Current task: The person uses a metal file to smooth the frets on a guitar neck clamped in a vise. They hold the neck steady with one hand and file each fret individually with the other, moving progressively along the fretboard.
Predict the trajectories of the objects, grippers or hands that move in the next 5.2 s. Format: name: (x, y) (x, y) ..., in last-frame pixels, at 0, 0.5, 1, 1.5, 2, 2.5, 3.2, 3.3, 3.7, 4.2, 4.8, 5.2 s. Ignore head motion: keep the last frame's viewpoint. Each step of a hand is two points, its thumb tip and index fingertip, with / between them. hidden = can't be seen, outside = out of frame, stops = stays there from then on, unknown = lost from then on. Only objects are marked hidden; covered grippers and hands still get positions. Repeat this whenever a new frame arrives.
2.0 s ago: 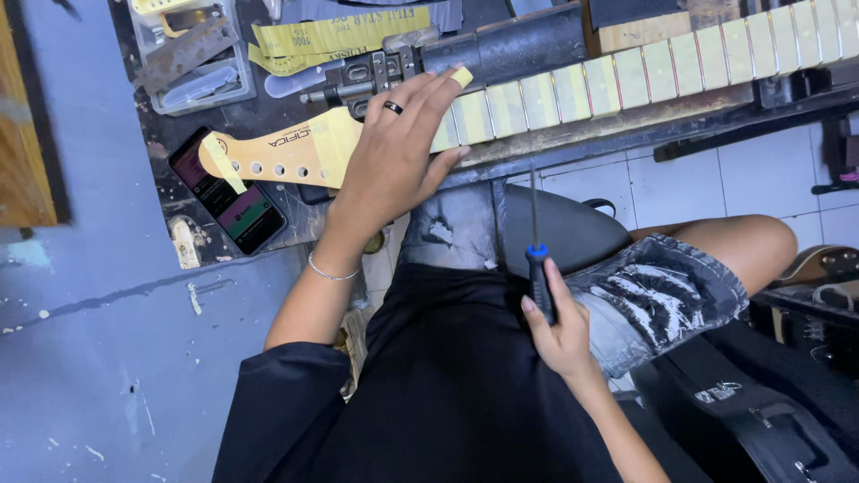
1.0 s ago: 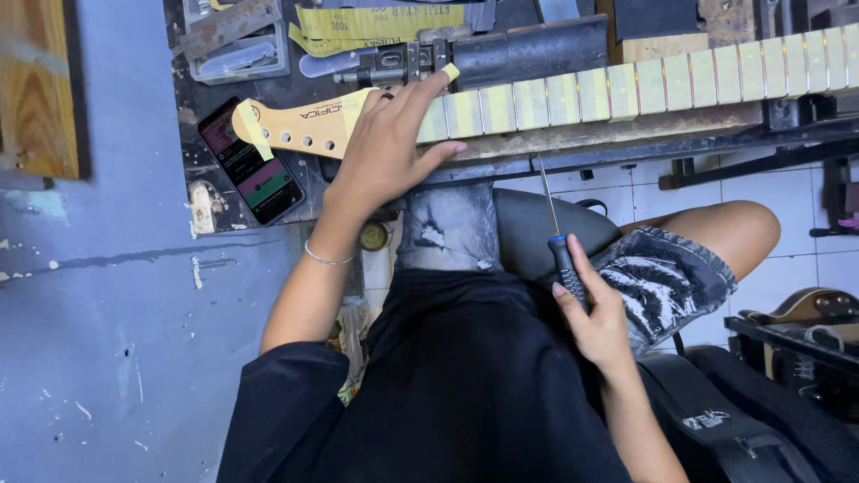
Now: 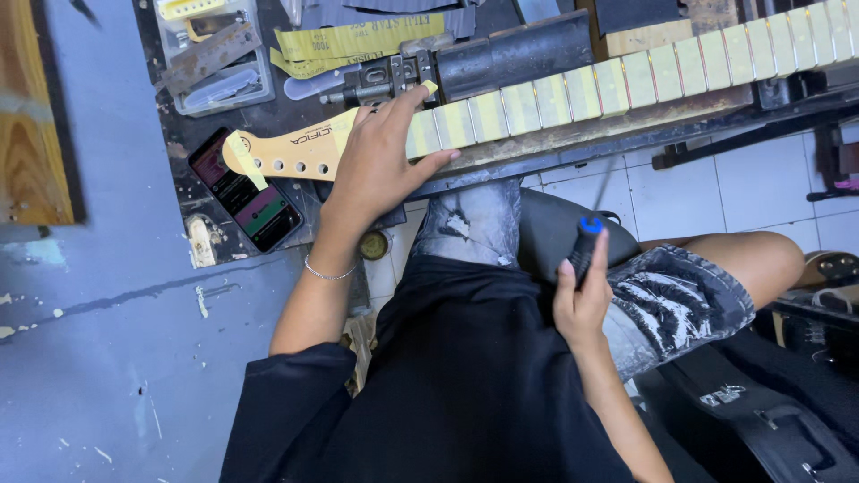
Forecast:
metal file with black and blue handle: (591, 225) (576, 234) (513, 227) (492, 185) (490, 179) (490, 180) (500, 216) (488, 175) (493, 187) (485, 172) (496, 198) (492, 179)
left hand: (457, 154)/(428, 89) (450, 158)/(433, 98) (444, 149)/(451, 130) (430, 143)/(461, 136) (434, 145)/(460, 135) (439, 140)/(459, 127) (439, 140)/(455, 123) (440, 141)/(456, 120) (442, 145)/(456, 123) (436, 144)/(453, 122) stops
right hand: (568, 267)/(606, 234) (568, 282)/(591, 244) (533, 288)/(535, 234) (496, 247)/(506, 193) (495, 243)/(506, 190) (498, 244)/(506, 190) (506, 282)/(514, 228) (494, 240)/(504, 182) (498, 250)/(507, 196) (490, 238)/(501, 181) (500, 266)/(509, 210) (499, 245)/(508, 188)

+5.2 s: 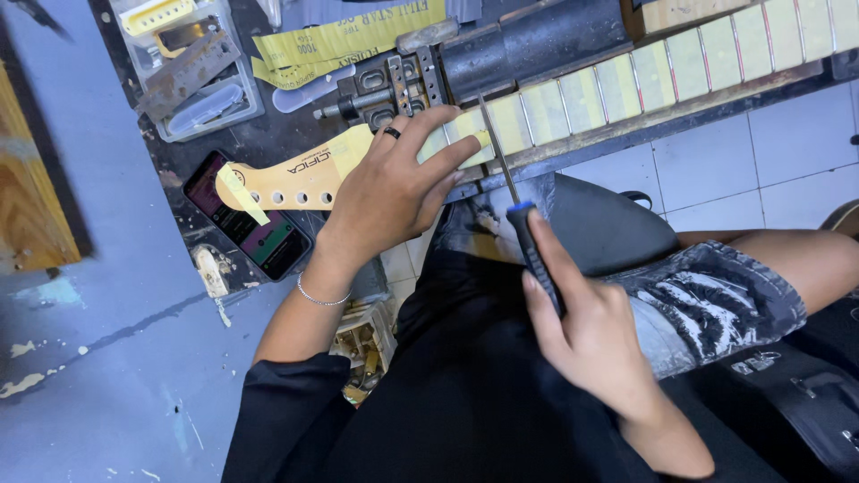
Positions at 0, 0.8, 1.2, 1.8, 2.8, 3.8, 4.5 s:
metal file with black and blue handle: (519, 208) (510, 199) (524, 236) (510, 201) (521, 237) (514, 207) (525, 211)
left hand: (450, 169)/(468, 144) (454, 165)/(475, 154) (455, 169)/(477, 152) (457, 169)/(476, 153) (441, 164)/(478, 165) (453, 167)/(475, 159) (450, 169)/(471, 166)
right hand: (532, 283)/(539, 218) (518, 270)/(530, 209) (534, 304)/(539, 247) (517, 273)/(527, 209) (527, 303)/(535, 247) (531, 268)/(534, 211) (541, 278)/(542, 219)

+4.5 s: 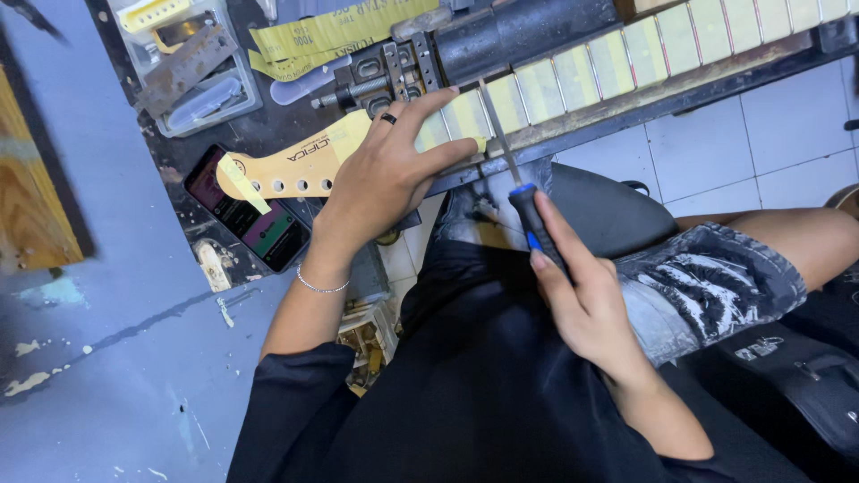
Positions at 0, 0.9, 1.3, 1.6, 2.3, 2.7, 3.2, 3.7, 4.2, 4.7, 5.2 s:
metal file with black and blue handle: (521, 190) (511, 195) (522, 225) (526, 206) (514, 223) (515, 221) (506, 183) (506, 185) (514, 215) (512, 204) (509, 192)
right hand: (539, 256)/(538, 198) (520, 261)/(525, 203) (532, 290)/(535, 237) (542, 275)/(544, 213) (520, 284)/(521, 240) (521, 280)/(522, 232) (515, 245)/(520, 193) (516, 251)/(521, 198) (524, 282)/(530, 226) (521, 269)/(528, 214) (521, 257)/(526, 204)

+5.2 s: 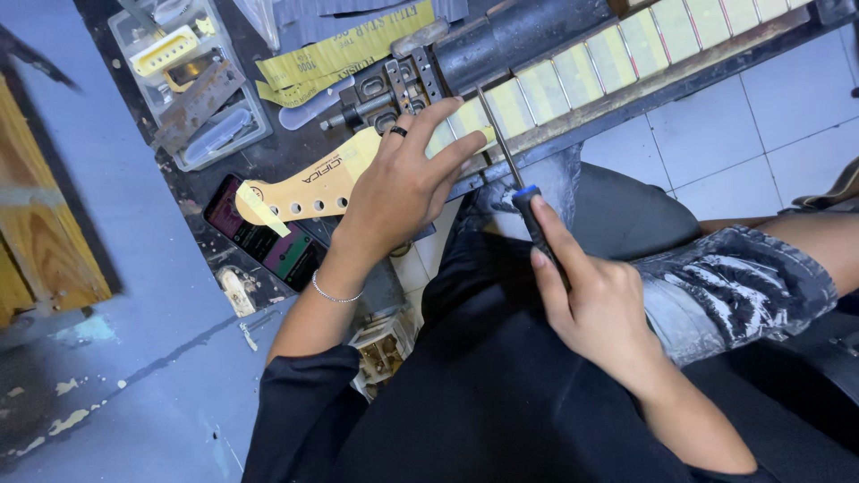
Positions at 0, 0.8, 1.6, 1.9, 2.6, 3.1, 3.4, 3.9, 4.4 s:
metal file with black and blue handle: (525, 193) (512, 183) (521, 191) (512, 177) (544, 234) (545, 226) (547, 234) (530, 195) (549, 236)
left hand: (460, 157)/(476, 139) (460, 158)/(472, 137) (461, 159)/(476, 139) (460, 162)/(476, 145) (444, 159)/(484, 151) (448, 160)/(484, 149) (446, 158)/(485, 148) (446, 160)/(482, 151) (455, 155)/(489, 150)
right hand: (543, 256)/(543, 203) (519, 243)/(515, 196) (531, 253)/(527, 202) (518, 237)/(516, 184) (552, 291)/(552, 247) (565, 288)/(566, 241) (562, 293)/(565, 248) (547, 256)/(548, 207) (573, 298)/(569, 246)

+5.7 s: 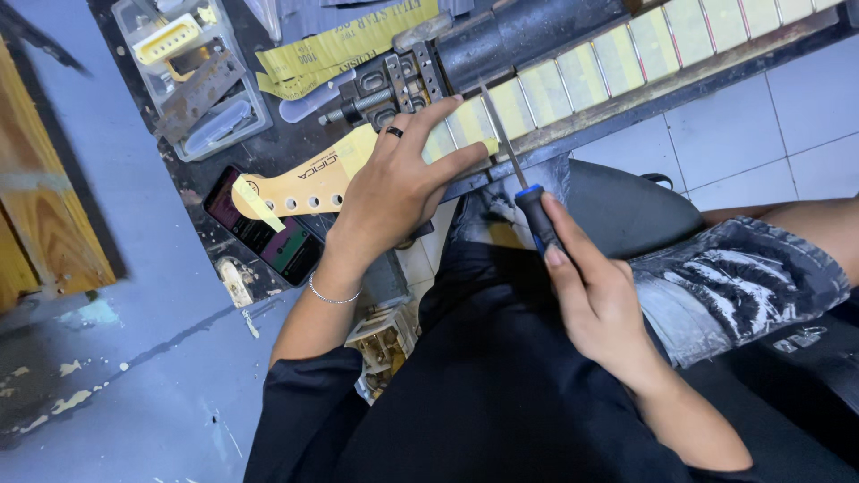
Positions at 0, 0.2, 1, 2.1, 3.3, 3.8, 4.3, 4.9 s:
metal file with black and blue handle: (528, 192) (542, 238) (521, 188) (544, 182) (536, 215) (544, 223) (516, 248) (512, 248)
left hand: (454, 159)/(479, 151) (450, 157)/(479, 146) (456, 155)/(474, 140) (461, 167)/(472, 122) (465, 163)/(453, 104) (468, 165)/(428, 108) (440, 175)/(435, 166) (424, 168)/(446, 160)
right hand: (554, 254)/(549, 201) (568, 303)/(565, 248) (544, 253)/(542, 193) (580, 243)/(563, 188) (572, 270)/(562, 210) (592, 277)/(568, 212) (542, 312)/(538, 249) (529, 319)/(531, 261)

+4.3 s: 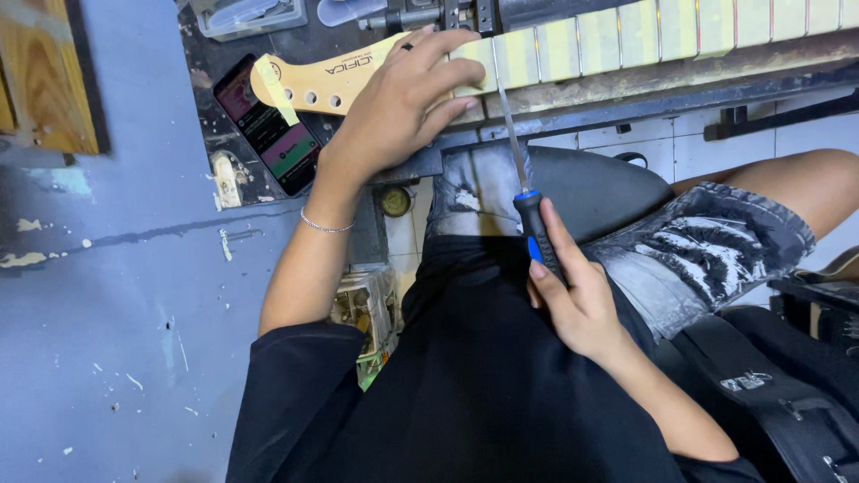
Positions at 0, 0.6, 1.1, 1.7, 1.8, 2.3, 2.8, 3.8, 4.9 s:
metal file with black and blue handle: (526, 196) (521, 199) (520, 199) (512, 137) (517, 170) (582, 125) (617, 139) (621, 160) (548, 162)
guitar neck with masking tape on the fretboard: (577, 46) (577, 46) (577, 46) (577, 46) (582, 43) (580, 34) (573, 17) (570, 21) (625, 17)
left hand: (474, 95)/(471, 85) (456, 89)/(482, 85) (453, 95)/(480, 87) (465, 96)/(483, 81) (465, 102)/(481, 78) (477, 85)/(472, 31) (492, 55)/(476, 13) (483, 77)/(477, 19) (491, 75)/(511, 32)
right hand: (535, 264)/(547, 202) (519, 272)/(536, 214) (516, 271)/(534, 213) (512, 216)/(528, 148) (518, 247)/(534, 182) (582, 194)/(610, 141) (615, 200)/(646, 151) (623, 214)/(647, 159) (547, 225)/(558, 178)

